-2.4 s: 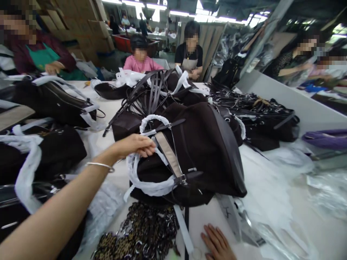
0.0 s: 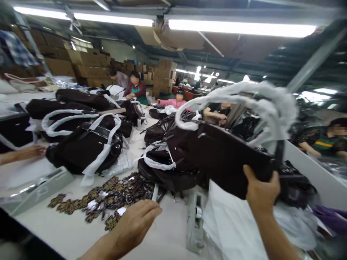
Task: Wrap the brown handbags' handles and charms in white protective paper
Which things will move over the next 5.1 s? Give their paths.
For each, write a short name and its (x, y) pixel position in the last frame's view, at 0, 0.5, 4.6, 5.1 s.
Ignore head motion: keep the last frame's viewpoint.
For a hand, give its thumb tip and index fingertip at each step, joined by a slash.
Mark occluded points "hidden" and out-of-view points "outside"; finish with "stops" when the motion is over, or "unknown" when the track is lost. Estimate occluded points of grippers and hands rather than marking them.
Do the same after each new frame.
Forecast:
large brown handbag with wrapped handles: (195, 177) (220, 146) (217, 159) (217, 159)
large brown handbag with wrapped handles: (168, 157) (177, 151) (209, 132) (209, 132)
small brown handbag with wrapped handles: hidden hidden (110, 116) outside
left hand: (152, 216)/(162, 213) (145, 155)/(142, 151) (105, 24)/(116, 32) (185, 73)/(191, 88)

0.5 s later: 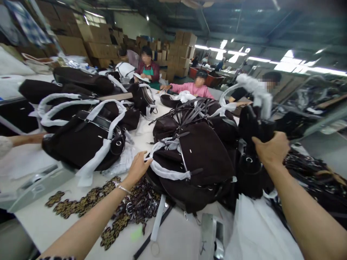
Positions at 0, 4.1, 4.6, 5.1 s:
large brown handbag with wrapped handles: (253, 152) (246, 167) stops
large brown handbag with wrapped handles: (195, 160) (244, 134) stops
right hand: (254, 138)/(273, 133) (190, 206)/(199, 184) outside outside/(249, 259)

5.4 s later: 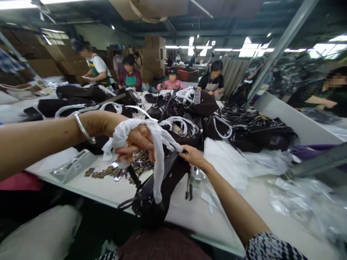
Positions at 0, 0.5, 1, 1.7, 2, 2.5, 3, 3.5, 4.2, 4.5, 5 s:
small brown handbag with wrapped handles: (163, 186) (154, 162) stops
gold flower charm with tassel: hidden (174, 164) (174, 164) (176, 171) (177, 170) (176, 171) (177, 172) (175, 173) (171, 172) (173, 171) (175, 173)
white protective paper sheet: hidden hidden hidden hidden hidden (221, 160) (244, 147) (181, 199) (179, 187) (179, 188) (173, 187)
left hand: (150, 152)/(148, 161) (136, 114)/(133, 114) (163, 159)/(165, 153) (179, 165)/(176, 165) (181, 167)/(178, 169) (180, 168)/(180, 169) (179, 166)/(177, 169) (182, 166)/(179, 168) (177, 166)/(175, 168) (177, 168)/(175, 170) (174, 173)/(173, 171)
right hand: (180, 154)/(178, 149) (177, 152)/(178, 155) (179, 150)/(181, 152) (176, 175)/(178, 173) (177, 181)/(176, 182) (224, 176)/(219, 168) (249, 147)/(247, 148) (179, 183)/(180, 184) (189, 173)/(183, 172) (180, 176)/(180, 175) (178, 167)/(175, 171)

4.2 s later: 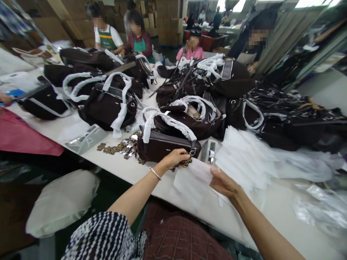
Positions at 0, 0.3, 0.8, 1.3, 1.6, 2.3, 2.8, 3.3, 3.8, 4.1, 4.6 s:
gold flower charm with tassel: (183, 162) (186, 161) (187, 164) (191, 170) (192, 171) (191, 167) hidden hidden hidden hidden hidden
white protective paper sheet: (192, 182) (191, 181) (184, 178) (184, 181) (188, 181) (190, 172) (188, 171) (190, 169) (189, 172) (188, 172) (184, 174)
left hand: (192, 157)/(187, 158) (190, 159)/(188, 160) (187, 163)/(185, 162) (180, 161)/(177, 162) (187, 163)/(189, 160) (188, 163)/(186, 160) (190, 162)/(190, 161) (192, 158)/(188, 164) (191, 163)/(191, 163) (190, 162)/(189, 162) (189, 161)/(190, 160)
right hand: (207, 169)/(198, 165) (194, 168)/(192, 166) (192, 157)/(188, 161) (190, 161)/(189, 161) (191, 163)/(189, 162) (191, 159)/(191, 160) (192, 158)/(193, 158) (194, 159)/(190, 161) (192, 155)/(192, 161) (193, 159)/(195, 161) (191, 164)/(189, 159)

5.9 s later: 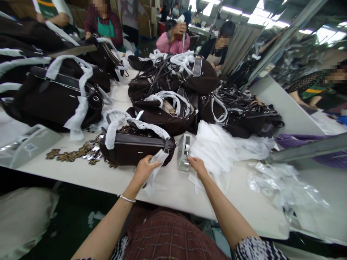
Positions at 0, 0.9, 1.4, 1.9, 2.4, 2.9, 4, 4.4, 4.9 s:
left hand: (161, 162)/(158, 160) (159, 162)/(159, 162) (160, 162)/(158, 163) (159, 163)/(158, 163) (162, 163)/(160, 164) (162, 164)/(160, 163) (150, 178)/(147, 173) (150, 181)/(148, 186) (150, 185)/(145, 184)
right hand: (187, 157)/(186, 160) (186, 172)/(188, 177) (159, 160)/(161, 157) (161, 159)/(169, 161) (169, 159)/(169, 163) (162, 157)/(160, 156) (153, 170)/(148, 168) (149, 172)/(149, 170) (154, 157)/(153, 160)

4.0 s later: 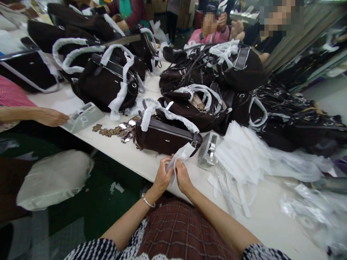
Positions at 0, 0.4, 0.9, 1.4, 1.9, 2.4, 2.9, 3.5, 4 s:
left hand: (173, 166)/(171, 161) (173, 169)/(170, 174) (173, 172)/(167, 171) (173, 172)/(172, 166) (174, 172)/(173, 167) (175, 173)/(173, 168) (176, 173)/(174, 167) (176, 174)/(175, 168) (174, 177)/(174, 167)
right hand: (178, 159)/(172, 157) (173, 161)/(172, 159) (181, 148)/(179, 150) (185, 166)/(183, 160) (212, 156)/(211, 159) (211, 165)/(213, 171) (188, 173)/(187, 174) (176, 167)/(178, 161) (183, 171)/(189, 162)

